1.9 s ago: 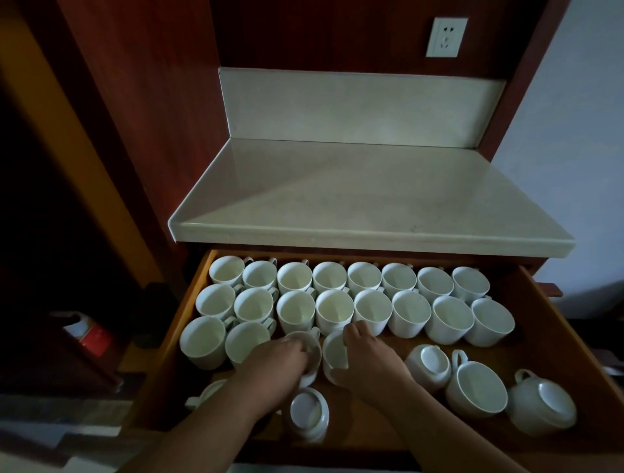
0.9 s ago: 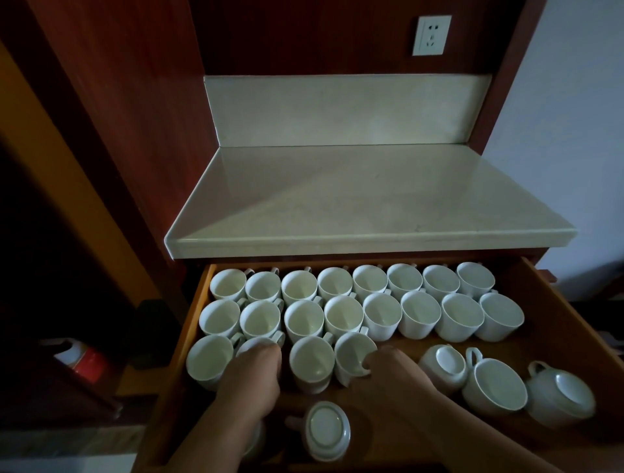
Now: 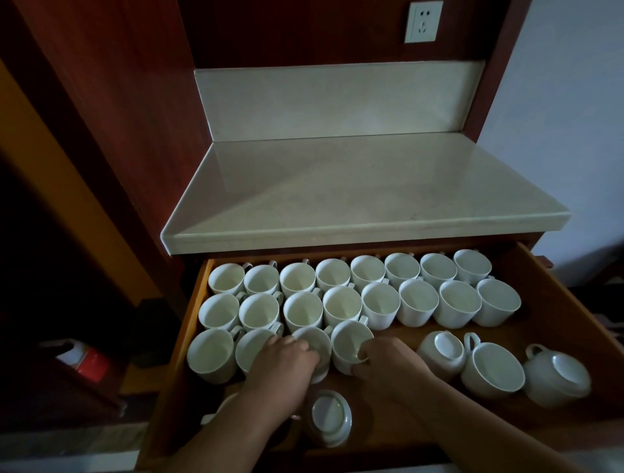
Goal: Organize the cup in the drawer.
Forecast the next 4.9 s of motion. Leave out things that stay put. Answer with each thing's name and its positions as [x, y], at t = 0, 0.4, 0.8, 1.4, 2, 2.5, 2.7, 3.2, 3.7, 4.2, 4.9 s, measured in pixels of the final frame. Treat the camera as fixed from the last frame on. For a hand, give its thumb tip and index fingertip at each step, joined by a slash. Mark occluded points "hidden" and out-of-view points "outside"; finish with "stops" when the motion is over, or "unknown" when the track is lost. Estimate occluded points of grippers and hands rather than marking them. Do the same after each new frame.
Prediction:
white ceramic cup: [442, 354] [442, 354] [442, 354] [452, 347] [456, 341] [459, 298] [460, 313] [422, 349] [403, 346] [401, 336] [396, 335]
white ceramic cup: [491, 370] [491, 370] [491, 370] [491, 370] [491, 370] [491, 370] [491, 370] [491, 370] [474, 357] [444, 341] [443, 335]
left hand: [305, 363]/[310, 363] [309, 362]/[313, 361] [390, 361]/[383, 348] [464, 377]/[461, 324] [477, 339]/[438, 316] [443, 297]/[437, 277] [470, 339]/[454, 282] [438, 369]/[418, 319] [417, 363]/[401, 314] [410, 351]/[410, 351] [408, 346]/[406, 334]
right hand: [347, 365]/[371, 369] [341, 368]/[358, 364] [442, 337]/[445, 321] [493, 384]/[472, 335] [490, 333]/[484, 299] [478, 300]/[462, 266] [454, 314]/[448, 281] [480, 336]/[483, 309] [471, 369]/[462, 331] [440, 365]/[436, 320] [442, 328]/[440, 302]

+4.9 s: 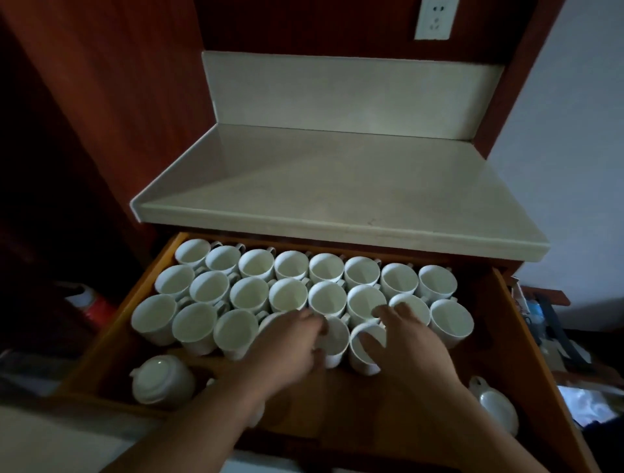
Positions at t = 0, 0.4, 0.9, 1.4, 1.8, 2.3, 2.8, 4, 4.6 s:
white ceramic cup: [244, 405] [238, 398] [238, 362] [372, 307] [439, 336] [433, 365] [421, 362] hidden [418, 354]
white ceramic cup: [495, 410] [495, 410] [495, 410] [495, 410] [495, 410] [495, 414] [484, 396] [494, 377] [466, 375]
left hand: [321, 348]/[325, 336] [252, 405]/[244, 377] [241, 368]/[246, 340] [369, 328]/[373, 281] [448, 358]/[442, 284] [435, 394]/[435, 340] [432, 385]/[423, 339] [520, 387]/[498, 344] [405, 367]/[420, 374]
right hand: [359, 337]/[370, 312] [258, 404]/[261, 388] [280, 342]/[281, 349] [375, 269]/[379, 286] [448, 310]/[456, 311] [472, 416]/[478, 380] [471, 384]/[474, 370] [489, 394]/[479, 353] [463, 387]/[467, 344]

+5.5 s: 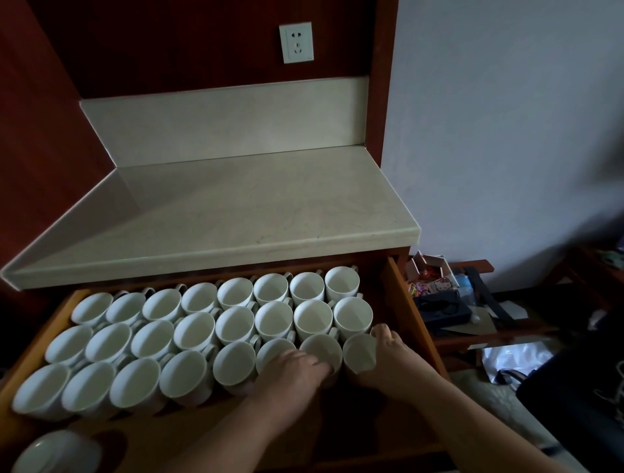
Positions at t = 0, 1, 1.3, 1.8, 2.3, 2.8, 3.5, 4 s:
white ceramic cup: [59, 454] [59, 454] [59, 454] [53, 465] [32, 427] outside [11, 449] [26, 456]
left hand: [312, 375]/[321, 377] [158, 358]/[163, 350] [43, 429]/[48, 418] outside/[47, 439] outside outside outside outside/[21, 426]
right hand: [354, 372]/[369, 327] [195, 361]/[205, 345] [74, 428]/[94, 419] [98, 448]/[107, 446] [20, 419]/[46, 399] outside outside outside

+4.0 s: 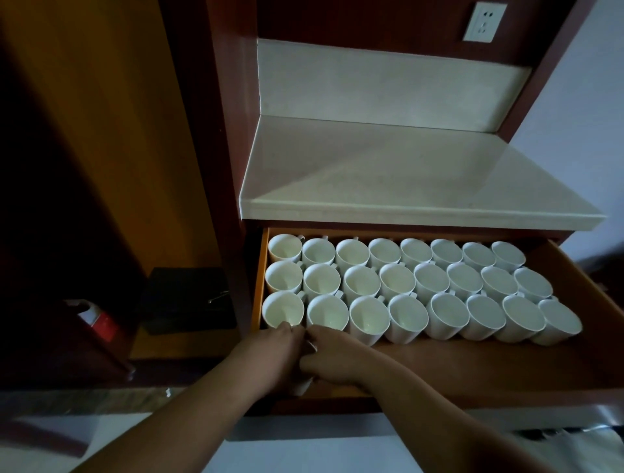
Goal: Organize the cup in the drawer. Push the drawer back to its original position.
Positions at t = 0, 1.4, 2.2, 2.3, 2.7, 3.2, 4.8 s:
white ceramic cup: [300, 365] [287, 361] [286, 355] stops
wooden drawer: [429, 314] [429, 314] [429, 314] [429, 314] [429, 314] [437, 305] [401, 261]
left hand: [310, 375]/[302, 339] [271, 328]/[267, 331] [288, 339]/[287, 330] [307, 361]/[305, 350] [421, 400]/[382, 414] [452, 410]/[406, 412] [341, 260]/[271, 265]
right hand: [303, 363]/[302, 356] [306, 363]/[313, 371] [327, 357]/[334, 366] [361, 363]/[364, 364] [495, 371]/[500, 376] [557, 410]/[579, 404] [491, 268]/[538, 267]

